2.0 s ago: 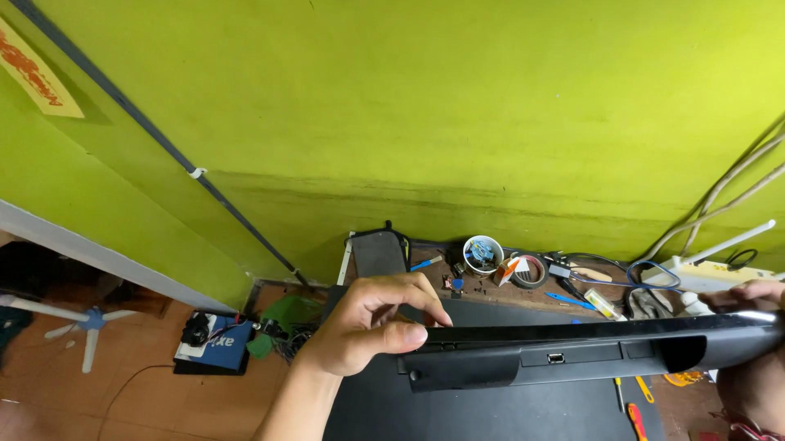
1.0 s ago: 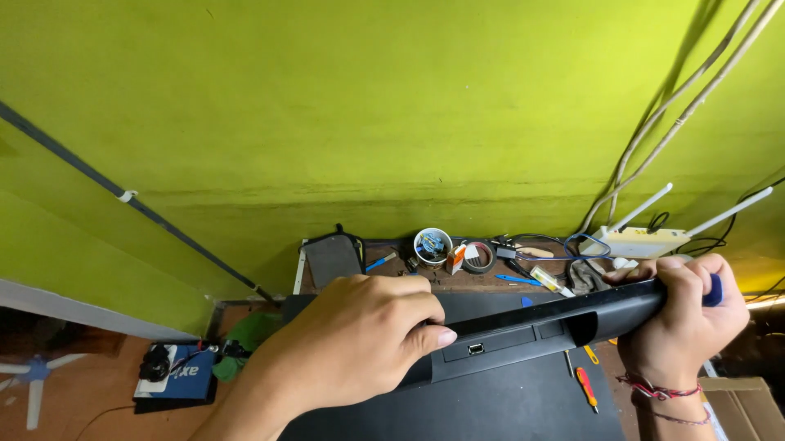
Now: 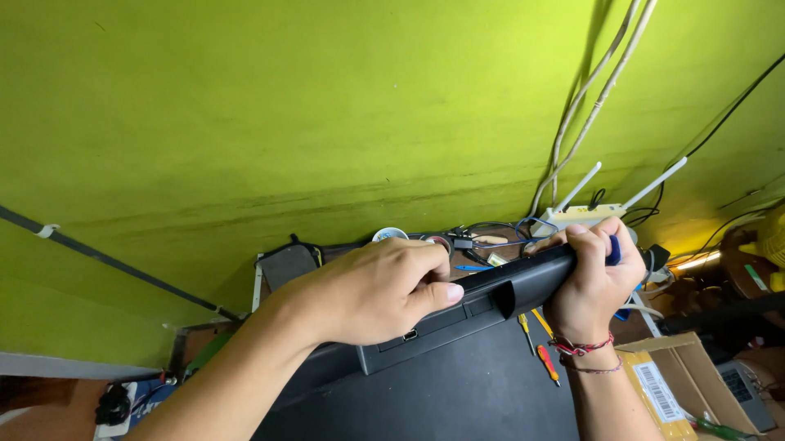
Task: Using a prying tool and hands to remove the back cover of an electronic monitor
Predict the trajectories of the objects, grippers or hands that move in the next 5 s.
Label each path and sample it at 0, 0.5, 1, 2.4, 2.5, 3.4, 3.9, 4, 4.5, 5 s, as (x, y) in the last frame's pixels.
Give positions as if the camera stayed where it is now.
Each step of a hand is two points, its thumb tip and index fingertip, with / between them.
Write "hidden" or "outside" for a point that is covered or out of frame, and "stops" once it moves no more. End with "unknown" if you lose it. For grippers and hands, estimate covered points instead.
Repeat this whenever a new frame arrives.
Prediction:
black flat-screen monitor: (439, 322) (433, 315) (445, 332) (435, 325) (434, 325) (422, 309) (431, 312) (433, 310) (433, 305) (430, 302)
blue plastic prying pick: (612, 250) (607, 248) hidden hidden hidden (570, 282) (573, 291) (576, 293) (580, 291) (579, 286)
left hand: (457, 289)/(430, 297) (456, 275)/(424, 287) (562, 257)/(526, 268) (596, 247)/(558, 257) (602, 250)/(562, 257) (573, 209)/(537, 226) (571, 214)/(530, 237) (570, 214)/(529, 236) (571, 213)/(524, 232) (546, 203)/(491, 230)
right hand: (574, 226)/(593, 256) (585, 215)/(585, 247) (616, 230)/(568, 246) (611, 236)/(577, 257) (613, 234)/(579, 255) (523, 273)/(556, 279) (488, 272)/(555, 284) (489, 272)/(556, 280) stops

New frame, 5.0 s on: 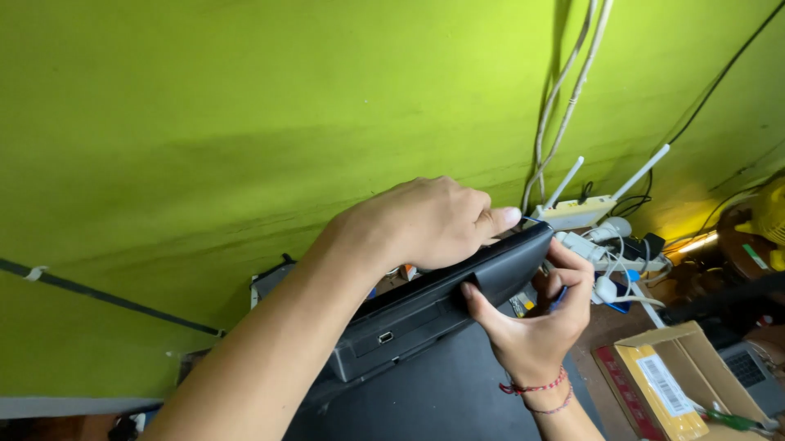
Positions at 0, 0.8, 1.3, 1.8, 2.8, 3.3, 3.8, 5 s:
black flat-screen monitor: (408, 325) (399, 361) (334, 376) (343, 369) (376, 352) (393, 347) (394, 343) (373, 310)
blue plastic prying pick: (559, 295) hidden hidden hidden hidden hidden (604, 274) (545, 255)
left hand: (513, 216)/(465, 245) (184, 436)/(228, 405) (165, 426)/(239, 395) (159, 419)/(246, 400) (166, 406)/(247, 390) (169, 396)/(248, 383) (182, 381)/(249, 382) (189, 333)/(227, 324)
right hand: (473, 283)/(540, 291) (542, 255)/(541, 283) unknown

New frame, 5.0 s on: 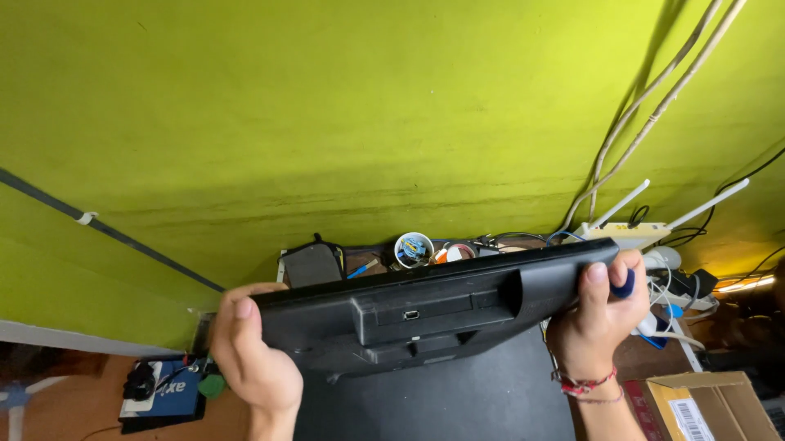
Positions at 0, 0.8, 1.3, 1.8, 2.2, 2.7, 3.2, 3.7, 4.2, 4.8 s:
black flat-screen monitor: (427, 312) (453, 334) (363, 343) (393, 349) (447, 308) (356, 324) (353, 349) (371, 364) (365, 367) (352, 356)
blue plastic prying pick: (623, 284) (690, 434) (690, 410) (689, 387) (689, 369) (565, 280) (537, 261) (587, 304) (565, 305) (535, 307)
left hand: (241, 306)/(275, 301) (322, 185)/(343, 203) (304, 187)/(323, 208) (310, 180)/(333, 202) (275, 236)/(297, 237) (156, 334)/(180, 330) (417, 326)/(403, 304) (477, 333)/(441, 344) (476, 333)/(439, 340) (468, 360)/(453, 311)
right hand: (601, 269)/(614, 289) (676, 395)/(667, 434) unknown

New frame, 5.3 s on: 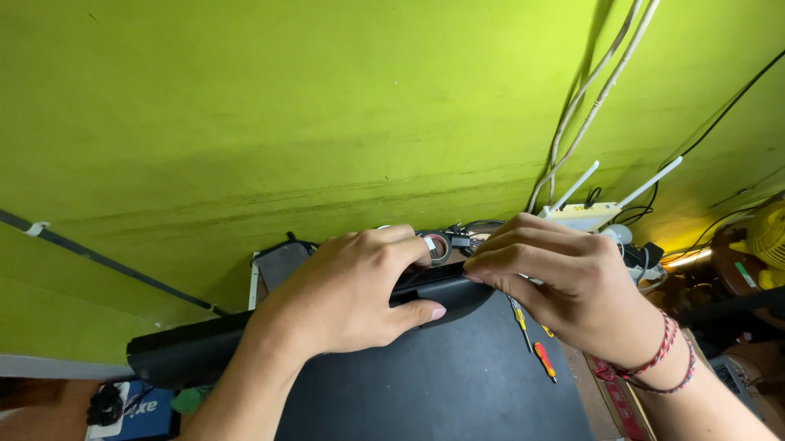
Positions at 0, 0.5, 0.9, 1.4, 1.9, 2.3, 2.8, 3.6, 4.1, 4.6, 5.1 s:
blue plastic prying pick: hidden hidden hidden hidden hidden hidden (481, 265) (478, 268) (491, 263) (504, 258) (516, 253)
left hand: (440, 313)/(426, 269) (437, 310)/(426, 261) (436, 307)/(426, 261) (445, 329)/(423, 286) (441, 319)/(421, 272) (435, 307)/(417, 262) (438, 309)/(417, 269) (442, 280)/(409, 278) (442, 281)/(413, 277) (436, 264)/(411, 273) (435, 264)/(407, 276)
right hand: (483, 275)/(474, 272) (481, 288)/(466, 280) (476, 299)/(464, 292) (460, 288)/(474, 281) (467, 281)/(441, 286) (458, 286)/(451, 282) (501, 288)/(479, 280) (490, 288)/(480, 284) (492, 267)/(489, 267) (492, 262)/(487, 266) (529, 263)/(539, 258)

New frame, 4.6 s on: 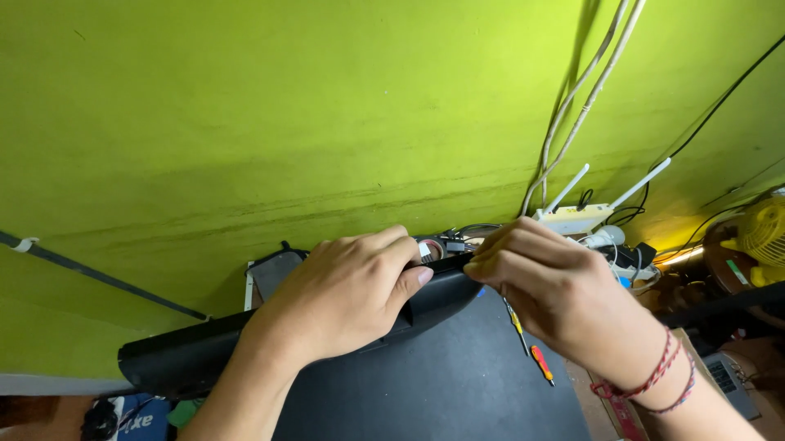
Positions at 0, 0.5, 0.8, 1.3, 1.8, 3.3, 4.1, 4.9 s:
black flat-screen monitor: (319, 328) (323, 338) (325, 338) (325, 344) (321, 350) (323, 310) (322, 334) (306, 323)
blue plastic prying pick: (494, 267) (506, 261) (517, 269) hidden hidden (520, 250) (518, 293) hidden
left hand: (427, 274)/(403, 283) (426, 274)/(399, 286) (428, 279)/(401, 289) (429, 281)/(399, 293) (430, 287)/(403, 299) (416, 243)/(386, 264) (430, 276)/(397, 292) (437, 322)/(389, 273)
right hand: (481, 272)/(476, 276) (519, 271)/(529, 266) (514, 277)/(521, 275) (517, 277)/(514, 281) (511, 297)/(498, 290) (514, 254)/(510, 257) (495, 272)/(491, 304) (460, 334)/(451, 340)

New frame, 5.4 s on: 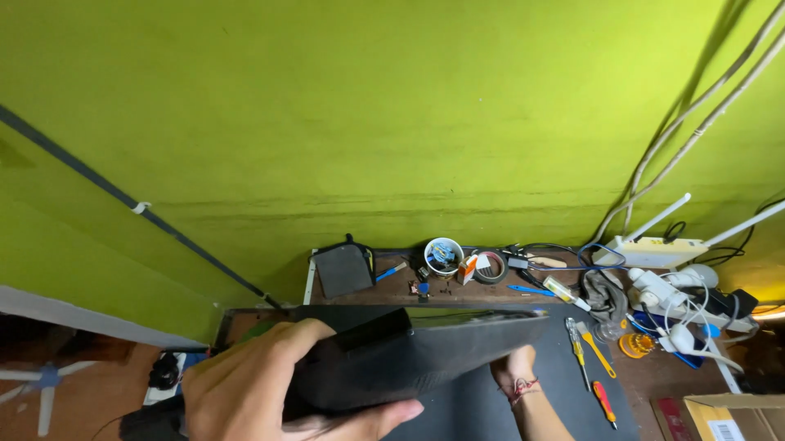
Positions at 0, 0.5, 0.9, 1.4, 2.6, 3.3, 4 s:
black flat-screen monitor: (392, 365) (449, 363) (449, 390) (433, 389) (433, 381) (431, 378) (436, 404)
left hand: (417, 395)/(335, 322) (326, 315)/(289, 299) (332, 329)/(322, 334) (334, 336)/(325, 343) (365, 336)/(328, 331) (356, 352)/(322, 334) outside/(326, 426)
right hand: (509, 328)/(498, 333) (623, 314)/(617, 331) (616, 323)/(608, 341) (576, 332)/(567, 350) (544, 332)/(542, 350) (543, 327)/(545, 343) (570, 392)/(557, 392)

